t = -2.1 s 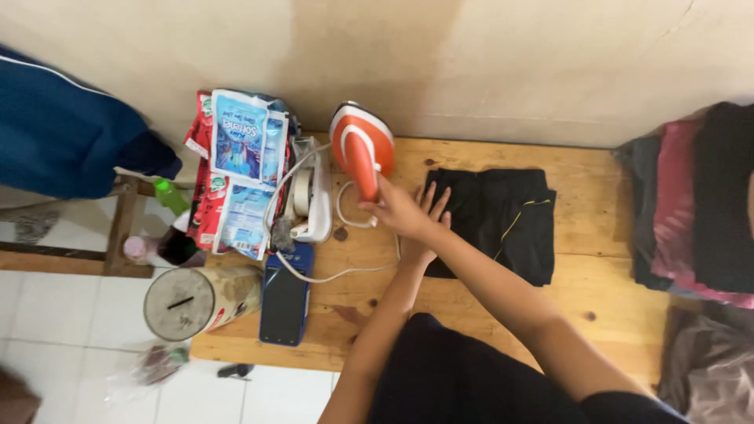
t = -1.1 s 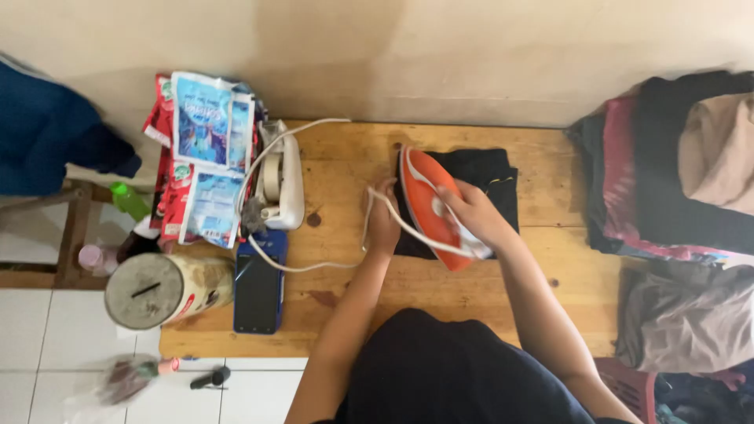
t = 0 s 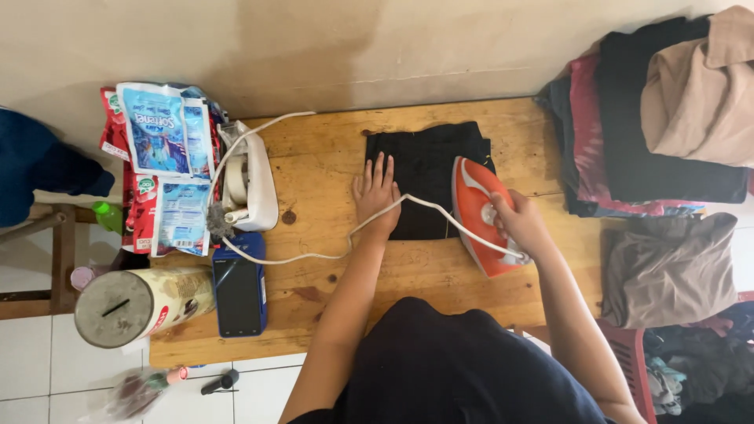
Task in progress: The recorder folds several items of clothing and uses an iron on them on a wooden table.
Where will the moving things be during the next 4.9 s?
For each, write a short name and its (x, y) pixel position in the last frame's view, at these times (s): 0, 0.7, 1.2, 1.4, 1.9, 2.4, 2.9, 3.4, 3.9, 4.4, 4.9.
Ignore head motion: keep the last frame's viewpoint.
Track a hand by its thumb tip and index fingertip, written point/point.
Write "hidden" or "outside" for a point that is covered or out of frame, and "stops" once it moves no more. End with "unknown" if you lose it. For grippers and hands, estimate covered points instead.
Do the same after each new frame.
orange and white iron: (485, 216) (464, 190) (302, 122) (278, 125) (289, 123) (289, 116) stops
black shorts with yellow piping: (429, 180) (423, 170) (423, 159) (423, 159) (423, 159) (421, 165) (435, 202) (430, 213) (439, 195) (440, 194) (441, 186)
left hand: (394, 184)/(389, 158) (387, 197)/(380, 169) (376, 223)/(362, 201) (380, 224)/(364, 205) (379, 224)/(361, 202) (352, 220)/(352, 198) (364, 225)/(386, 213) (361, 244)/(382, 235) (400, 156)/(390, 142) (422, 226)/(420, 203) (386, 183)/(387, 177)
right hand: (490, 193)/(489, 207) (481, 163)/(470, 182) (316, 174)/(308, 151) (291, 183)/(291, 151) (295, 174)/(299, 148) (387, 247)/(385, 212) (442, 277)/(437, 261) (468, 271)/(463, 256) (498, 186)/(507, 180) (498, 191)/(506, 181) (454, 195)/(457, 176)

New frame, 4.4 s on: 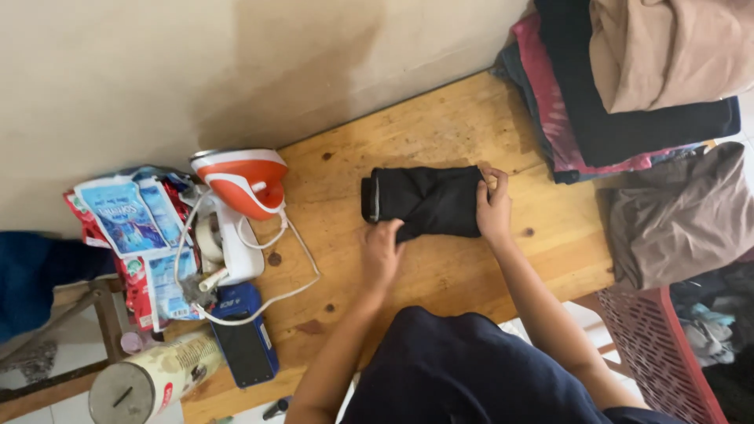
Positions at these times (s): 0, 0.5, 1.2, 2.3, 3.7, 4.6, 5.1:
black shorts with yellow piping: (424, 203) (418, 198) (423, 207) (433, 234) (387, 270) (391, 225) (408, 223)
left hand: (410, 242)/(400, 221) (364, 209)/(365, 201) (390, 206)/(370, 187) (416, 301)/(427, 289) (386, 310)/(361, 289) (371, 251)/(354, 227) (374, 259)/(357, 238)
right hand: (483, 184)/(489, 172) (430, 207)/(426, 189) (434, 192)/(444, 173) (468, 256)/(469, 228) (382, 267)/(357, 259) (396, 217)/(390, 193) (267, 215)/(270, 204)

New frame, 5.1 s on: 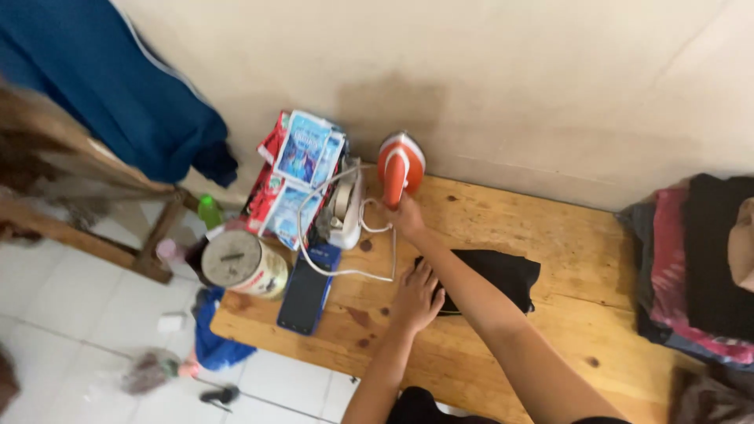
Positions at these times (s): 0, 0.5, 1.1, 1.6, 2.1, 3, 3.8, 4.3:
orange and white iron: (401, 168) (473, 287) (483, 300) (446, 234) (382, 181) (378, 174) hidden hidden
black shorts with yellow piping: (483, 280) (480, 288) (474, 287) (478, 294) (477, 292) (452, 276) (716, 410) (667, 393)
left hand: (441, 291)/(436, 266) (430, 291)/(424, 259) (424, 289)/(424, 259) (428, 294)/(423, 263) (427, 302)/(421, 273) (429, 292)/(406, 257) (671, 407)/(657, 364) (626, 373)/(600, 343)
right hand: (382, 208)/(386, 202) (471, 286)/(468, 285) (472, 285)/(475, 278) (448, 236)/(448, 240) (381, 216)/(384, 198) (473, 306)/(505, 300) outside (721, 396)/outside

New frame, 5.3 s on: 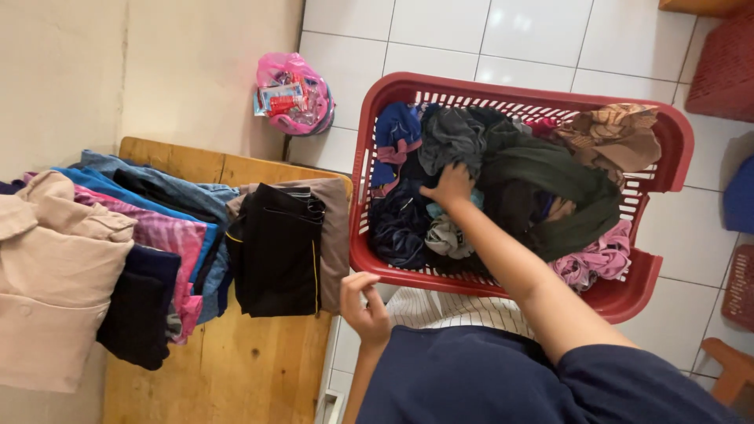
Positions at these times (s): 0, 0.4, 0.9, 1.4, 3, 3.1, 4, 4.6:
black T-shirt with pink bear print: hidden hidden (414, 198) (452, 198) outside outside outside outside
left hand: (368, 281)/(373, 277) (388, 273)/(395, 267) (400, 268)/(402, 262) (398, 265)/(397, 246) outside outside outside outside
right hand: (422, 193)/(451, 169) (428, 208)/(427, 181) (424, 194)/(419, 174) (495, 213)/(511, 201) unknown

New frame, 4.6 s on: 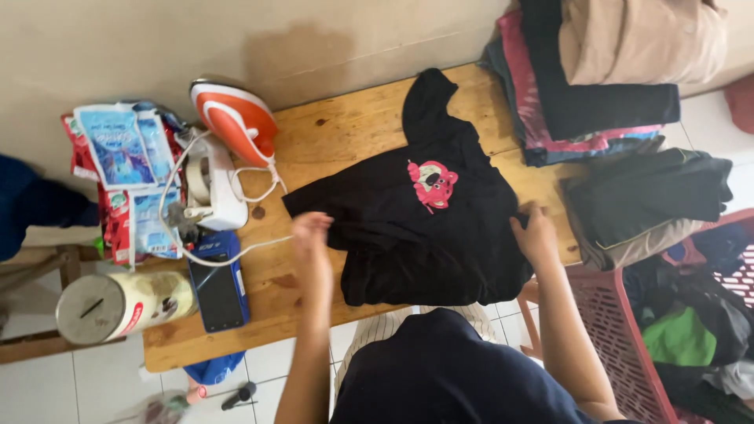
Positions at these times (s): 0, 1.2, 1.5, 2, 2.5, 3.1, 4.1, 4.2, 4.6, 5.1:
black T-shirt with pink bear print: (424, 212) (392, 226) (431, 246) (442, 258) (461, 254) (421, 261) (520, 173) (461, 180) (405, 168) (412, 174)
left hand: (321, 224)/(323, 218) (332, 242)/(304, 208) (321, 261)/(292, 246) (270, 243)/(258, 251) (370, 337)/(402, 297) (254, 294)/(247, 232) (441, 306)/(435, 267) (423, 283)/(411, 250) (364, 272)/(378, 270) (361, 243)/(374, 248)
right hand: (506, 220)/(522, 207) (545, 202)/(521, 172) (634, 210)/(579, 216) (624, 199)/(665, 156) (613, 204)/(578, 208) (593, 227)/(566, 218) outside outside (406, 195)/(388, 182) (464, 229)/(451, 199)

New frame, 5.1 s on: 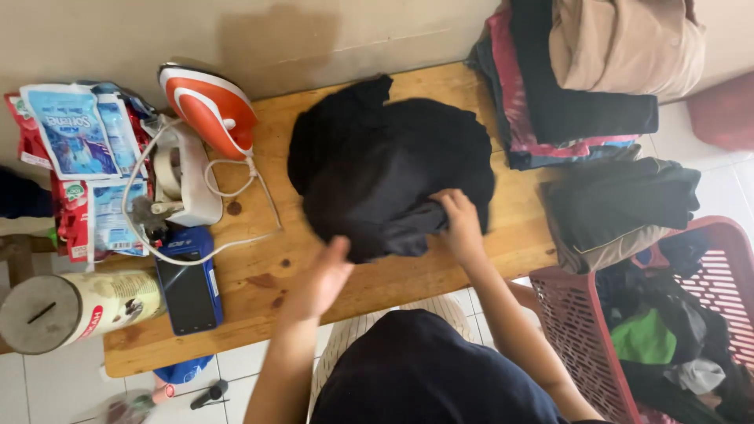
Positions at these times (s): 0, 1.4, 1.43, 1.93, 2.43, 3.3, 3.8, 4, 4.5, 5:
black T-shirt with pink bear print: (392, 171) (236, 285) (239, 285) (231, 280) (275, 258) (301, 263) (346, 213) (368, 136) (390, 140) (385, 185)
left hand: (341, 243)/(355, 248) (131, 332)/(146, 288) (135, 333)/(149, 287) (162, 335)/(153, 310) (148, 331)/(146, 302) (48, 384)/(36, 365) outside (15, 44)/(18, 24) (210, 249)/(200, 244) (319, 325)/(315, 320)
right hand: (445, 226)/(431, 196) (410, 250)/(395, 266) (404, 252)/(386, 265) (366, 250)/(365, 243) (475, 171)/(481, 165) (584, 172)/(582, 163) unknown

